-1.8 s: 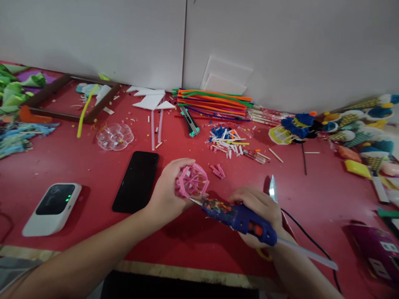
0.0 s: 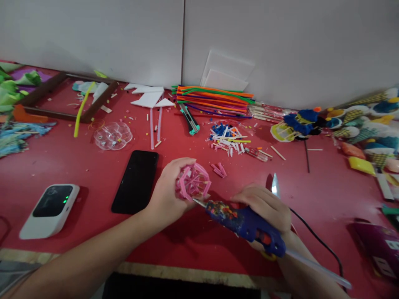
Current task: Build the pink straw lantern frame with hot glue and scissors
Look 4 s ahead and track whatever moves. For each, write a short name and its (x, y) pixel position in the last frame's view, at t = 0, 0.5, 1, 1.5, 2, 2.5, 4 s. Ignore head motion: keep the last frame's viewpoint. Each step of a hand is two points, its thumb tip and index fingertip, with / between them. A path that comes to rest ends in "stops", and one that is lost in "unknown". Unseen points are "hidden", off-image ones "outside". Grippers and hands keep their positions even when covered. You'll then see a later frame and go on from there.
blue hot glue gun: (246, 224) (244, 226) (245, 222) (246, 222) (247, 221) (249, 223) (258, 217)
left hand: (206, 194)/(195, 164) (205, 195)/(195, 165) (205, 196)/(195, 165) (205, 196)/(195, 165) (205, 196)/(195, 166) (205, 196)/(196, 166) (199, 189)/(191, 163)
right hand: (239, 225)/(230, 203) (241, 228)/(227, 205) (239, 219)/(232, 208) (240, 214)/(235, 209) (239, 216)/(236, 210) (242, 225)/(232, 204) (249, 212)/(244, 206)

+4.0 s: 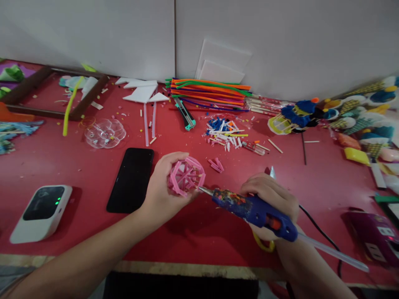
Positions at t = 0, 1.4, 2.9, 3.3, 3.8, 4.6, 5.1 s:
pink straw lantern frame: (186, 176) (186, 175) (187, 176) (188, 176) (191, 176) (198, 180) (197, 179)
blue hot glue gun: (254, 211) (254, 209) (273, 186) (298, 193) (301, 200) (310, 221) (310, 221)
short pink straw piece: hidden hidden hidden hidden hidden (225, 154) (217, 190)
left hand: (195, 185)/(186, 160) (194, 185)/(187, 159) (199, 186)/(188, 160) (202, 186)/(188, 162) (204, 189)/(190, 163) (211, 197)/(202, 168) (212, 198)/(202, 168)
right hand: (246, 207)/(241, 201) (249, 208)/(245, 203) (255, 189)/(254, 176) (308, 203)/(296, 185) (272, 176)/(267, 170) (227, 158)/(224, 157) (223, 190)/(218, 195)

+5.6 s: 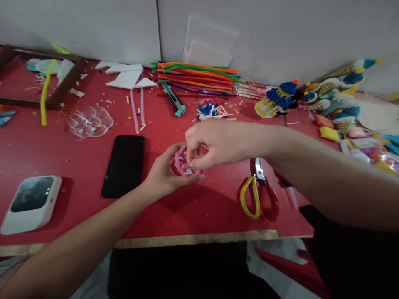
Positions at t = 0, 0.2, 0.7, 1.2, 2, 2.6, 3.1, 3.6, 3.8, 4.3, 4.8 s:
short pink straw piece: (190, 167) (189, 167) (189, 170) (190, 170) (189, 171) (190, 171) (189, 171) (190, 172) (191, 171) (191, 173) (192, 183)
left hand: (202, 177)/(192, 153) (202, 177)/(192, 153) (202, 177)/(192, 154) (204, 178)/(191, 153) (203, 178)/(191, 154) (204, 178)/(192, 154) (204, 178)/(192, 154) (204, 177)/(192, 154) (205, 178)/(193, 154) (204, 178)/(193, 152) (205, 189)/(196, 154)
right hand: (196, 163)/(195, 172) (196, 164)/(195, 172) (194, 169)/(194, 175) (196, 169)/(197, 173) (195, 170)/(196, 175) (196, 170)/(197, 175) (195, 170)/(197, 174) (193, 172)/(200, 175) (195, 164)/(192, 169) (193, 157)/(195, 159) (219, 158)/(219, 158)

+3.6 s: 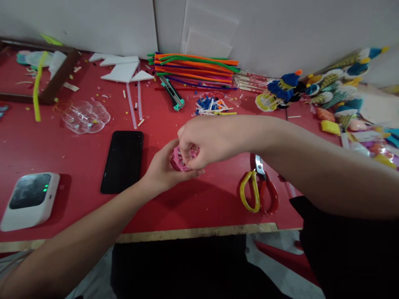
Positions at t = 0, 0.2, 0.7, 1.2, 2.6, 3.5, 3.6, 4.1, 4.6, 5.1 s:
pink straw lantern frame: (186, 157) (188, 155) (188, 158) (189, 163) (199, 154) (183, 145) (187, 147) (186, 156) (184, 159) (183, 159)
short pink straw piece: (188, 167) (190, 167) (190, 168) (191, 178) hidden hidden hidden hidden hidden hidden
left hand: (203, 173)/(191, 149) (204, 173)/(192, 149) (203, 173)/(192, 147) (204, 184)/(195, 149) (199, 177)/(189, 140) (200, 170)/(176, 125) (198, 172)/(180, 127) (202, 182)/(190, 136) (203, 183)/(191, 140) (204, 177)/(191, 143)
right hand: (192, 167)/(198, 171) (194, 159)/(191, 164) (192, 152)/(193, 154) (218, 153)/(218, 153) (213, 157)/(207, 155) (214, 171)/(204, 157) (213, 167)/(209, 153) (209, 169)/(201, 167) (208, 174)/(196, 169) (210, 169)/(200, 168)

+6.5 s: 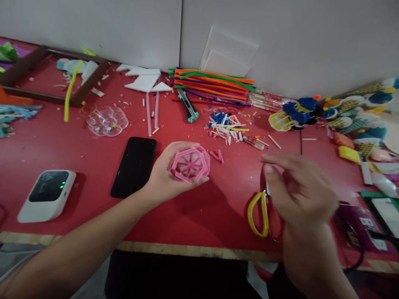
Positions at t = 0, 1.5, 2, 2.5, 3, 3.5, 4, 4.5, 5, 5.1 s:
pink straw lantern frame: hidden (192, 163) (197, 171) (198, 173) (200, 176) stops
blue hot glue gun: hidden hidden hidden hidden (271, 216) (245, 214) (244, 213) (244, 212) (243, 207) (250, 206)

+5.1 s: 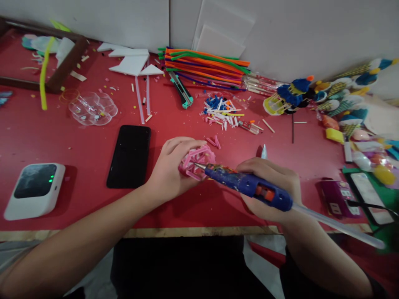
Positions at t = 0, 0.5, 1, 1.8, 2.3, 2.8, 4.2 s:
pink straw lantern frame: (198, 162) (198, 162) (198, 162) (198, 163) (198, 162) (196, 159) (190, 149)
blue hot glue gun: (247, 184) (249, 190) (248, 189) (249, 185) (254, 195) hidden (307, 171)
left hand: (206, 176)/(206, 148) (205, 176)/(207, 148) (206, 178)/(207, 148) (207, 176)/(207, 148) (205, 176)/(205, 147) (208, 171)/(202, 145) (205, 163)/(194, 136)
right hand: (242, 188)/(237, 182) (242, 195)/(239, 189) (244, 193)/(242, 190) (242, 190)/(240, 185) (247, 196)/(239, 188) unknown

